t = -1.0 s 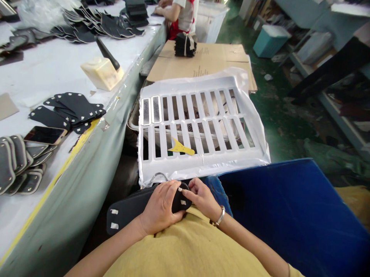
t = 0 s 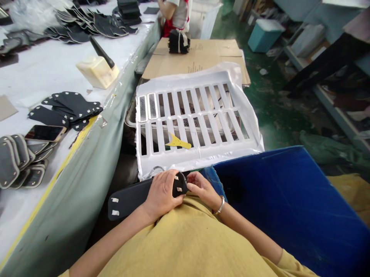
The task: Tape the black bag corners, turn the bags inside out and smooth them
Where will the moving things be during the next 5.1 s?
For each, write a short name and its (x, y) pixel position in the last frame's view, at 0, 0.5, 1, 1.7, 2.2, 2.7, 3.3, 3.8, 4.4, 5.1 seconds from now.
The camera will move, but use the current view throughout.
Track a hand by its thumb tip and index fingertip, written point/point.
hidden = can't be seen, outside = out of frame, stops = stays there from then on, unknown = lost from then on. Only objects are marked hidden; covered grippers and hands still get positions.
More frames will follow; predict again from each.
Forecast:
black bag with taped corners: (147, 196) (142, 196) (150, 193) (143, 192) (140, 193) (145, 190) (138, 195) (135, 198) (132, 201) (134, 196)
left hand: (180, 193)/(179, 173) (172, 197)/(177, 169) (148, 207)/(147, 173) (137, 210)/(137, 175) (136, 209)/(135, 173) (136, 208)/(133, 172) (116, 210)/(107, 181) (99, 207)/(101, 209) (99, 203)/(96, 214) (101, 204)/(97, 216)
right hand: (187, 183)/(188, 180) (180, 185)/(182, 178) (172, 204)/(163, 174) (157, 203)/(150, 179) (151, 208)/(146, 179) (155, 190)/(160, 177) (147, 187)/(152, 174) (126, 193)/(138, 186) (122, 216)/(114, 190) (122, 214)/(116, 189)

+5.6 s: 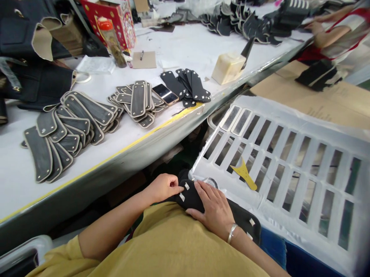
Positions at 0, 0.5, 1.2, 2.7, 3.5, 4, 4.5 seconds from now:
black bag with taped corners: (215, 211) (215, 212) (215, 212) (224, 221) (218, 216) (216, 221) (218, 221)
left hand: (184, 189)/(175, 192) (182, 192)/(174, 189) (182, 195)/(175, 188) (186, 199)/(191, 189) (189, 195)/(190, 184) (208, 208)/(208, 198) (207, 205)/(207, 195)
right hand: (190, 209)/(195, 184) (190, 213)/(187, 196) (187, 212)/(184, 196) (256, 230)/(252, 204) (256, 234)/(252, 221) (222, 211)/(219, 206) (232, 219)/(229, 205)

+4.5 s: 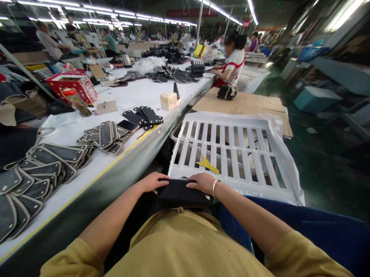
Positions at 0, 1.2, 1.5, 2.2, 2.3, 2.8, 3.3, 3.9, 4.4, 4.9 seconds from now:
black bag with taped corners: (181, 194) (182, 193) (182, 193) (178, 186) (177, 187) (176, 189) (174, 189) (175, 192) (173, 191) (180, 191)
left hand: (169, 184)/(171, 181) (151, 184)/(156, 180) (156, 186)/(157, 178) (166, 203)/(167, 172) (167, 200)/(169, 171) (167, 199)/(169, 177) (166, 201)/(167, 177) (162, 201)/(156, 174) (160, 192)/(154, 176) (160, 192)/(156, 176)
right hand: (186, 185)/(187, 182) (202, 182)/(202, 173) (211, 192)/(208, 185) (187, 201)/(185, 176) (183, 199)/(180, 177) (176, 203)/(180, 180) (171, 199)/(177, 182) (159, 200)/(161, 180) (170, 200)/(166, 176) (195, 203)/(190, 179)

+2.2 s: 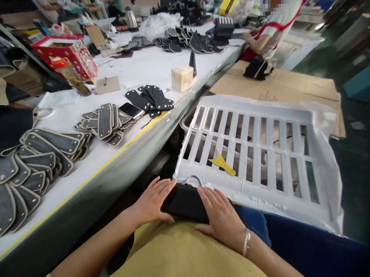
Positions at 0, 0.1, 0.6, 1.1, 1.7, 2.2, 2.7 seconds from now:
black bag with taped corners: (188, 203) (187, 203) (186, 204) (182, 204) (183, 209) (181, 207) (191, 209)
left hand: (172, 224)/(175, 182) (174, 219)/(178, 180) (173, 216)/(178, 187) (172, 218)/(175, 187) (167, 220)/(161, 183) (165, 209)/(158, 184) (166, 208)/(161, 185)
right hand: (198, 224)/(198, 190) (193, 219)/(192, 189) (185, 224)/(190, 191) (179, 218)/(186, 193) (163, 219)/(167, 187) (177, 220)/(174, 184) (210, 230)/(204, 191)

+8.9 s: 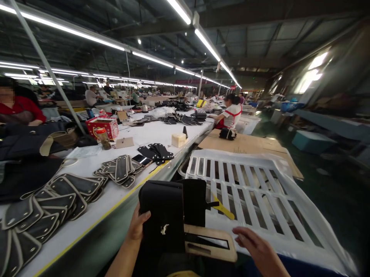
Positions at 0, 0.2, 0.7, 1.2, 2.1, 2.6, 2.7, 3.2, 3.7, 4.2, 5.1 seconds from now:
black bag with taped corners: (162, 219) (161, 221) (143, 218) (113, 228) (165, 263) (174, 257) (173, 257) (157, 268) outside (198, 248) (173, 228)
left hand: (149, 210)/(148, 194) (146, 214)/(145, 196) (124, 218)/(129, 211) (85, 234)/(88, 220) (162, 226)/(158, 203) (163, 228)/(148, 199) (164, 229)/(149, 199) (160, 213)/(168, 202) (157, 244)/(162, 250) (186, 234)/(179, 185) (160, 241)/(146, 189)
right hand: (230, 231)/(224, 229) (185, 225)/(181, 214) (144, 215)/(141, 213) (139, 212)/(136, 215) (178, 224)/(181, 229) (180, 219)/(169, 208) (181, 222)/(169, 208) (163, 273)/(157, 262) outside (198, 193)/(190, 193) (225, 192)/(210, 175)

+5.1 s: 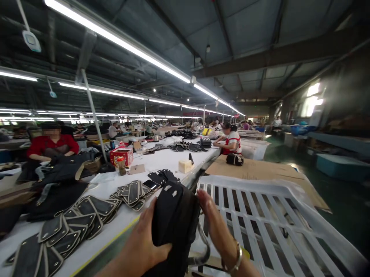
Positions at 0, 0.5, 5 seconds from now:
black bag with taped corners: (173, 227) (170, 252) (127, 203)
left hand: (164, 237)/(155, 197) (159, 225)/(158, 209) (122, 173)/(117, 176)
right hand: (208, 198)/(201, 188) (184, 223)/(181, 208) (137, 208)/(129, 193)

